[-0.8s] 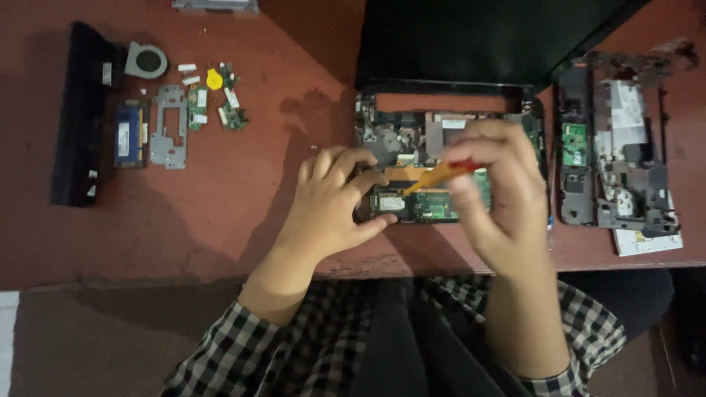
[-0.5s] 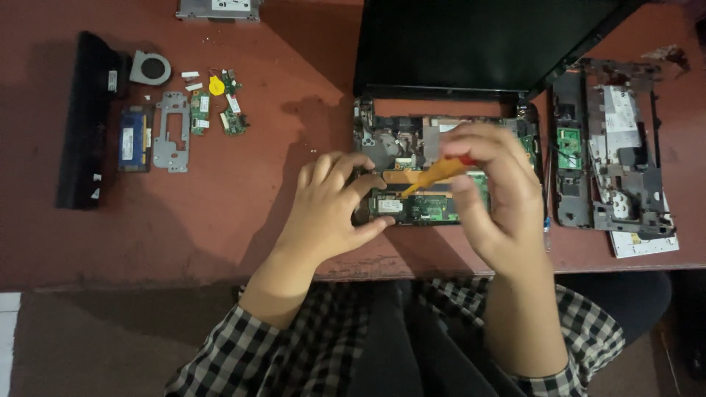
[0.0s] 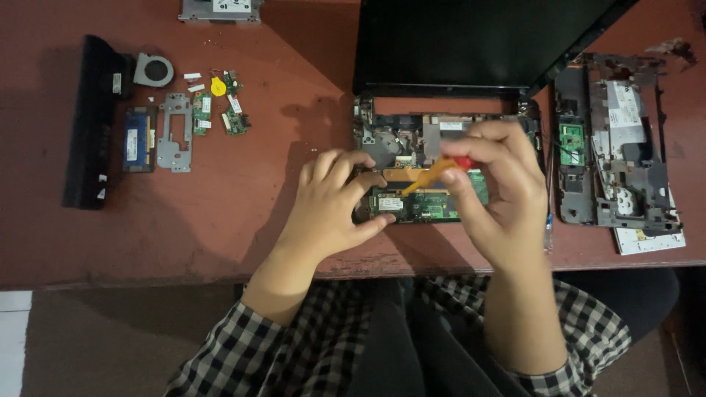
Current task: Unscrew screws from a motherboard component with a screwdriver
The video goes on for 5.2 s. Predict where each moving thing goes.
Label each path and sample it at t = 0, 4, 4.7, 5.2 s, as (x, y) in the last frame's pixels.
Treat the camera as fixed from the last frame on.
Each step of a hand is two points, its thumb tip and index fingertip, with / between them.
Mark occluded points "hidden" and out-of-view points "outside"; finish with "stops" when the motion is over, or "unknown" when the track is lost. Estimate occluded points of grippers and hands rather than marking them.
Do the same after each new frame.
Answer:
orange screwdriver with red cap: (437, 173) hidden hidden (550, 180)
flat orange ribbon cable with black stripe: (406, 178) (406, 178) (406, 178) (434, 181)
left hand: (388, 220)/(380, 182) (306, 160)/(306, 156) (412, 201)/(404, 167) (419, 190)/(419, 176)

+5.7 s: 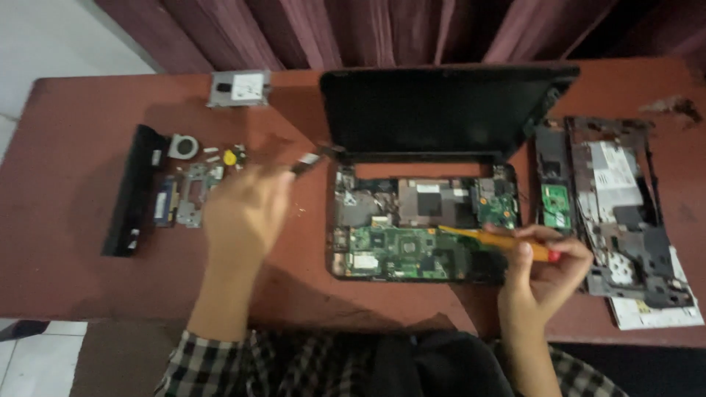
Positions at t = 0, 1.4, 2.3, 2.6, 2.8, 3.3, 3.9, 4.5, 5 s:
orange screwdriver with red cap: (499, 241) (485, 249) (490, 249) (494, 251) (497, 252) (498, 254) (499, 255) (503, 260) (500, 260)
flat orange ribbon cable with black stripe: (307, 162) (279, 158) (270, 167) stops
left hand: (285, 176)/(285, 184) (286, 185)/(285, 176) (281, 213)/(303, 208) (283, 212)/(305, 208) (276, 212)/(299, 199) (283, 216)/(305, 206) (292, 223)/(301, 215) (283, 221)/(295, 217) (282, 219)/(292, 206)
right hand: (525, 244)/(549, 247) (512, 248)/(535, 258) (515, 249)/(540, 259) (520, 252)/(545, 260) (521, 254)/(547, 262) (523, 255)/(548, 260) (526, 256)/(549, 263) (531, 259)/(554, 265) (530, 259)/(555, 266)

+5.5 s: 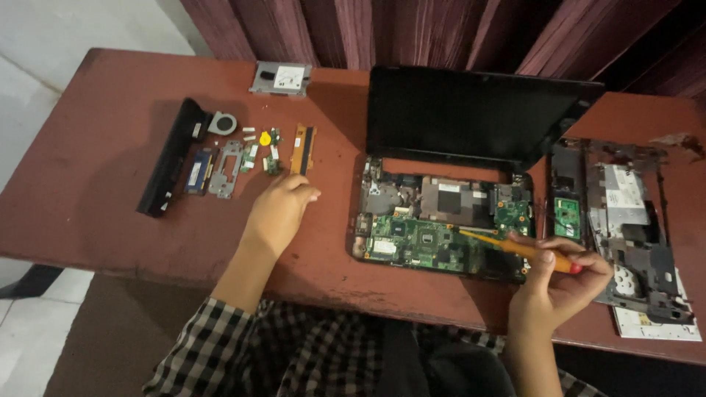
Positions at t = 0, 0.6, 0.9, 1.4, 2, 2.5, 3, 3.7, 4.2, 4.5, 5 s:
orange screwdriver with red cap: (518, 249) (521, 247) (481, 240) (407, 221) (400, 220) (406, 215) (400, 217) (373, 208) (373, 207) (371, 212) (383, 206)
left hand: (301, 201)/(315, 198) (372, 241)/(372, 217) (379, 253)/(378, 231) (375, 255)/(374, 226) (374, 255)/(375, 224) (375, 254)/(374, 226) (375, 254)/(375, 223) (376, 249)/(375, 226) (376, 250)/(376, 228) (376, 250)/(376, 227) (383, 249)/(377, 231)
right hand: (550, 251)/(573, 261) (550, 248)/(575, 258) (504, 241)/(525, 235) (410, 217)/(431, 203) (402, 211)/(423, 198) (414, 200)/(434, 191) (392, 209)/(418, 196) (374, 207)/(366, 188) (386, 204)/(368, 180) (375, 199)/(368, 185) (395, 198)/(381, 176)

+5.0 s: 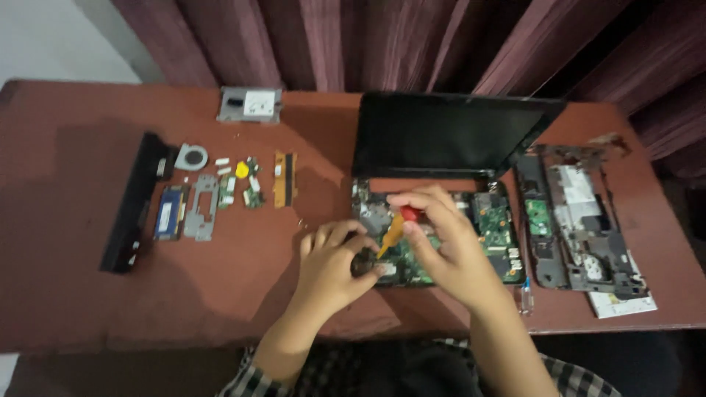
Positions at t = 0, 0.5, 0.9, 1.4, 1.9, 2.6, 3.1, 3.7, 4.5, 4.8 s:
orange screwdriver with red cap: (395, 233) (398, 235) (394, 246) (395, 241) (429, 238) (446, 248) (463, 251) (468, 252) (454, 247) (435, 247)
left hand: (383, 269)/(374, 252) (379, 271)/(374, 251) (381, 269)/(374, 250) (382, 271)/(374, 251) (380, 272)/(375, 251) (369, 264)/(370, 258) (369, 256)/(366, 254) (367, 254)/(361, 254) (378, 268)/(372, 252) (380, 275)/(370, 241)
right hand: (407, 223)/(388, 202) (409, 233)/(397, 209) (404, 246)/(388, 228) (402, 240)/(396, 221) (458, 237)/(457, 212) (468, 248)/(474, 228) (471, 256)/(469, 236) (478, 256)/(472, 237) (473, 253)/(471, 236) (454, 251)/(456, 229)

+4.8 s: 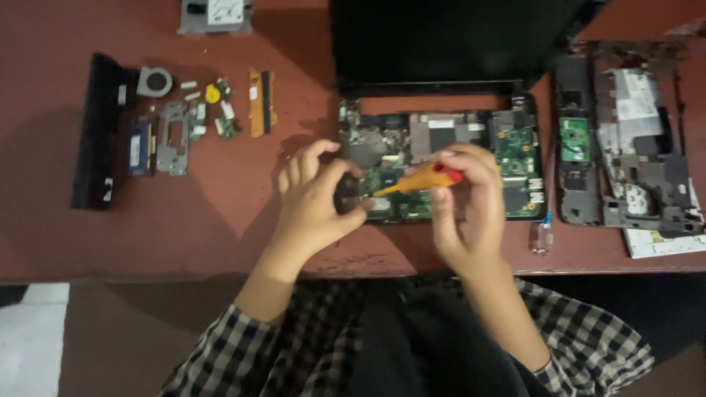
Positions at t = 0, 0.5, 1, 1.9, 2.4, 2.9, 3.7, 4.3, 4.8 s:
orange screwdriver with red cap: (417, 182) (395, 177) (361, 178) (358, 181) (387, 171) (478, 174) (525, 157) (491, 174) (488, 175)
small wireless card with white label: (377, 204) (377, 204) (377, 204) (377, 204) (377, 204) (377, 204) (377, 204) (387, 207) (344, 180)
left hand: (366, 213)/(355, 176) (368, 209)/(353, 185) (364, 204)/(351, 188) (366, 205)/(353, 188) (368, 204)/(359, 184) (322, 177)/(316, 174) (288, 155)/(287, 143) (391, 205)/(376, 191) (384, 198)/(379, 195)
right hand: (439, 187)/(445, 159) (416, 178)/(426, 154) (366, 182)/(365, 141) (363, 175)/(367, 158) (411, 164)/(419, 143) (529, 175)/(550, 162) (576, 158)/(588, 147) (541, 171)/(547, 155) (536, 168)/(541, 154)

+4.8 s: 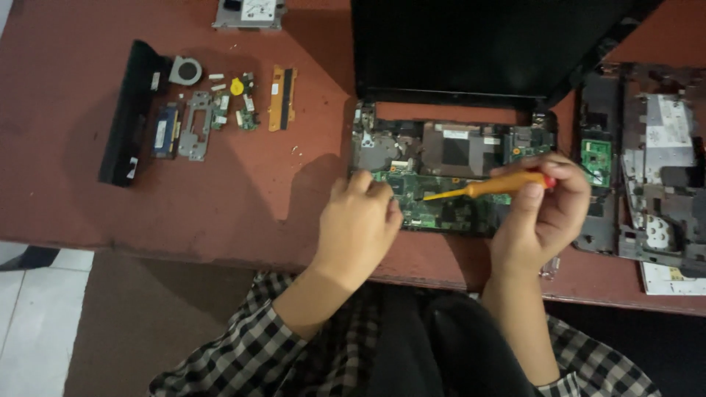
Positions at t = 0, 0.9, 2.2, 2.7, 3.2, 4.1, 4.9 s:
small wireless card with white label: (351, 180) (292, 134) (295, 155) (292, 151) (301, 158) (301, 154) (280, 135)
left hand: (388, 201)/(383, 198) (310, 136)/(299, 127) (284, 140)/(287, 142) (290, 157)/(293, 145) (289, 155)/(291, 149) (297, 155)/(294, 148) (269, 129)/(276, 122)

